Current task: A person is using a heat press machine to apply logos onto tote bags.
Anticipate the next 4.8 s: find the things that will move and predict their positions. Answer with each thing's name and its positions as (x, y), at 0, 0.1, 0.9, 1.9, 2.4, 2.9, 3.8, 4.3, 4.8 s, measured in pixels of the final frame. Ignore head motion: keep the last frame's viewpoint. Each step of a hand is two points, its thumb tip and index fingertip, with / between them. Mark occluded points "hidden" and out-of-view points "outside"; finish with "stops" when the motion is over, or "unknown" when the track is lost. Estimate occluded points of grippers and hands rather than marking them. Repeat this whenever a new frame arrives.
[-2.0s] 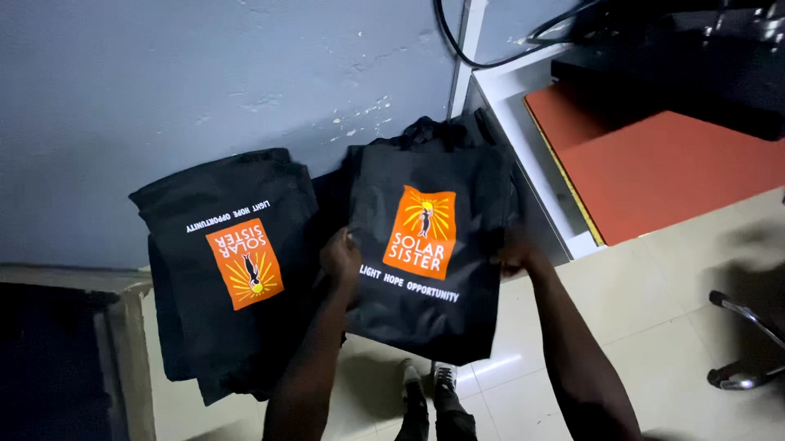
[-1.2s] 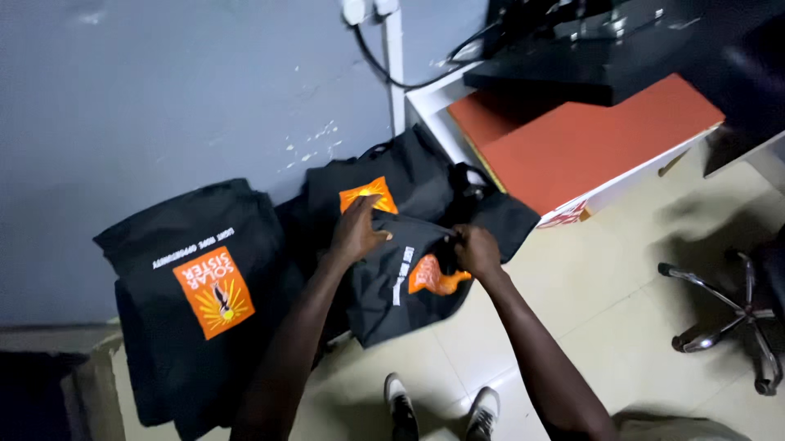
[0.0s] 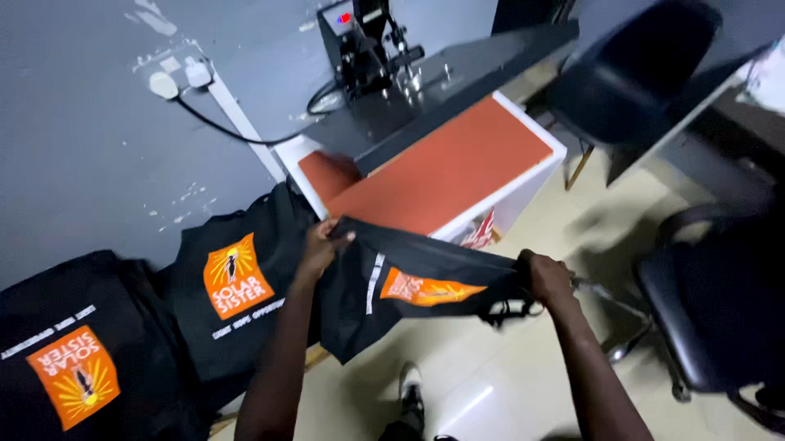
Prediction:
black tote bag with orange logo: (420, 284) (427, 282) (491, 226) (470, 202) (490, 192) (459, 190) (460, 187) (471, 172) (459, 172)
left hand: (356, 235)/(347, 222) (358, 236)/(349, 223) (389, 255)/(385, 248) (393, 267)/(366, 281) (401, 227)/(400, 225) (386, 273)/(372, 284) (371, 271)/(370, 277) (413, 229)/(397, 228) (393, 250)/(378, 244)
right hand: (527, 280)/(525, 272) (537, 259)/(536, 253) (584, 159)/(587, 162) (558, 157)/(562, 157) (561, 141)/(569, 145) (546, 153)/(566, 145) (562, 151)/(561, 145) (570, 147)/(561, 140) (556, 141)/(554, 127)

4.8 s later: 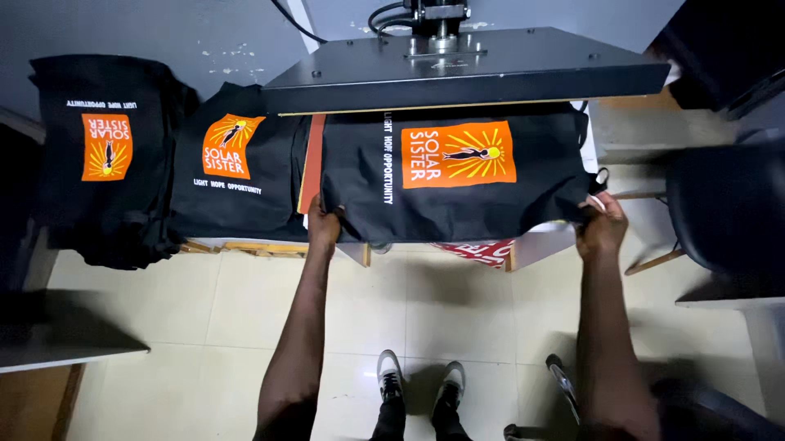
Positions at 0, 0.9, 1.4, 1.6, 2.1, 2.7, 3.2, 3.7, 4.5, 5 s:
black tote bag with orange logo: (454, 172) (448, 173) (449, 175) (449, 175) (448, 175) (449, 170) (433, 230) stops
black heat press lid with lever handle: (451, 67) (451, 67) (451, 67) (451, 67) (451, 67) (451, 67) (451, 67) (451, 67) (438, 109) (430, 144)
left hand: (343, 205)/(333, 191) (369, 211)/(348, 184) (369, 219)/(350, 187) (368, 212)/(352, 185) (366, 205)/(351, 182) (379, 213)/(369, 186) (418, 232)/(418, 225) outside outside (429, 165)/(420, 173)
right hand: (584, 205)/(592, 188) (502, 205)/(522, 185) (498, 226)/(520, 188) (500, 219)/(521, 189) (501, 219)/(521, 189) (506, 219)/(525, 192) (532, 212)/(520, 190) outside outside (418, 154)/(427, 165)

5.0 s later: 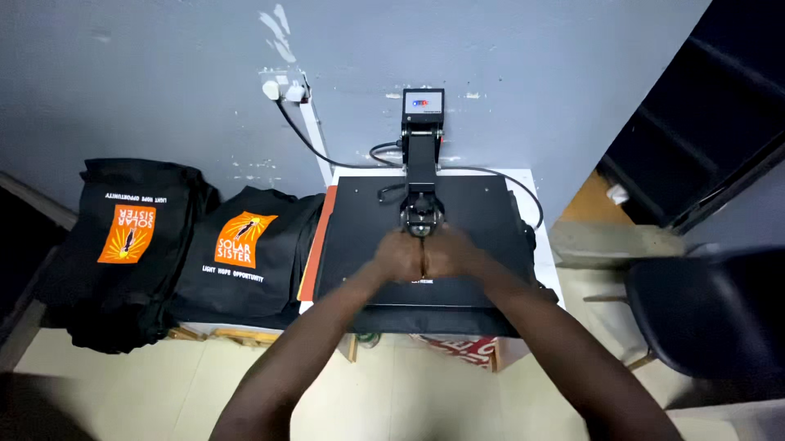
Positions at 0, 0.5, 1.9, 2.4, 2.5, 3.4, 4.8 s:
left hand: (421, 256)/(414, 262) (421, 278)/(415, 287) (417, 284)/(409, 276) (420, 286)/(413, 282) (419, 283)/(413, 279) (417, 281)/(406, 276) (423, 274)/(421, 244)
right hand: (412, 246)/(419, 256) (418, 276)/(422, 275) (423, 276)/(426, 277) (418, 279)/(421, 276) (421, 279)/(424, 276) (423, 279)/(427, 277) (418, 273)/(419, 269)

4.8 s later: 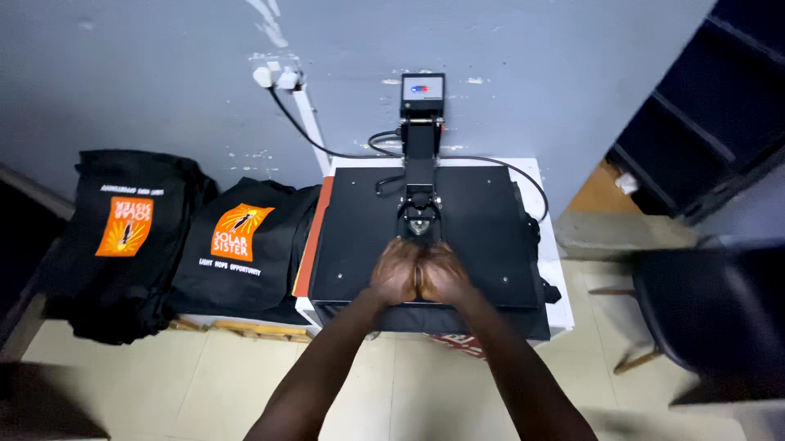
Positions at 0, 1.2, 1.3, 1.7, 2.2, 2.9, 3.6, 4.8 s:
black tote bag with orange logo: (423, 320) (423, 320) (423, 320) (423, 320) (423, 320) hidden hidden (439, 271)
black heat press lid with lever handle: (422, 235) (421, 240) (420, 241) (420, 236) (428, 241) (427, 190) (427, 165) (439, 183)
left hand: (424, 282)/(421, 250) (416, 204)/(414, 223) (417, 204)/(412, 224) (424, 200)/(408, 220) (421, 190)/(416, 190) outside outside (462, 303)/(458, 293)
right hand: (418, 281)/(419, 276) (421, 203)/(427, 229) (421, 205)/(427, 230) (417, 204)/(425, 222) (414, 209)/(422, 222) (455, 13)/outside outside (459, 299)/(454, 299)

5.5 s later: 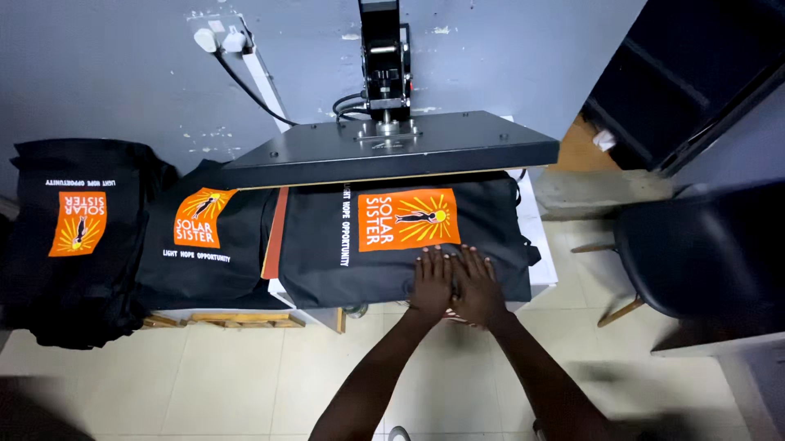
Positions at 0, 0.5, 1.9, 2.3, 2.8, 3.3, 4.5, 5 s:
black tote bag with orange logo: (405, 239) (413, 238) (408, 285) (403, 268) (401, 290) (352, 288) (57, 262) outside
left hand: (451, 290)/(447, 258) (436, 296)/(426, 298) (332, 291)/(331, 287) (331, 282)/(330, 279) (318, 290)/(312, 275) (249, 295)/(252, 292) outside outside
right hand: (451, 303)/(450, 258) (466, 285)/(467, 288) (474, 281)/(495, 261) (491, 265)/(488, 262) (481, 266)/(479, 251) (437, 258)/(438, 242) (120, 205)/(123, 213) (57, 195)/(54, 198)

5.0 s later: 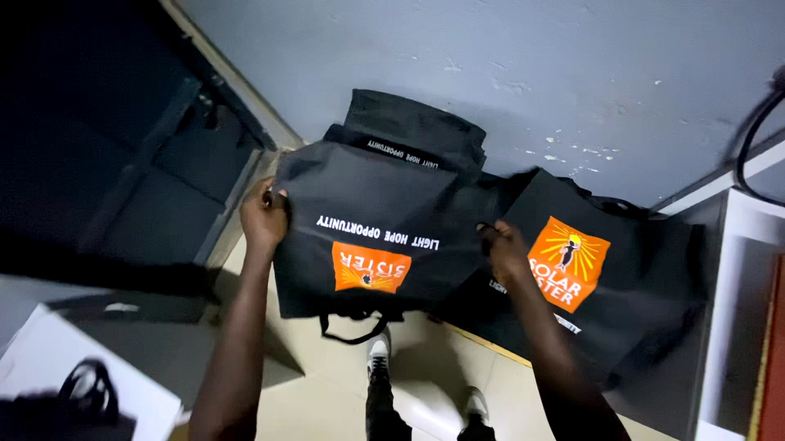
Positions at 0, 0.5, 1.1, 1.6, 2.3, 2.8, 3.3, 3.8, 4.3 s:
black tote bag with orange logo: (378, 235) (389, 192) stops
black tote bag with orange logo: (569, 267) (569, 267) (569, 267) (569, 267) (569, 267) (570, 262) (559, 274) (591, 322) outside
left hand: (281, 193)/(278, 181) (353, 117)/(351, 112) (397, 145)/(394, 116) (400, 157)/(404, 134) (521, 244)/(535, 219) (533, 255)/(501, 225) (503, 255)/(474, 236) (550, 269)/(561, 245) outside
right hand: (473, 224)/(471, 228) (463, 159)/(465, 163) (437, 168)/(454, 139) (446, 168)/(457, 152) (564, 261)/(583, 245) (613, 306)/(657, 322) (625, 328)/(624, 337) (636, 404)/(631, 402) outside/(748, 432)

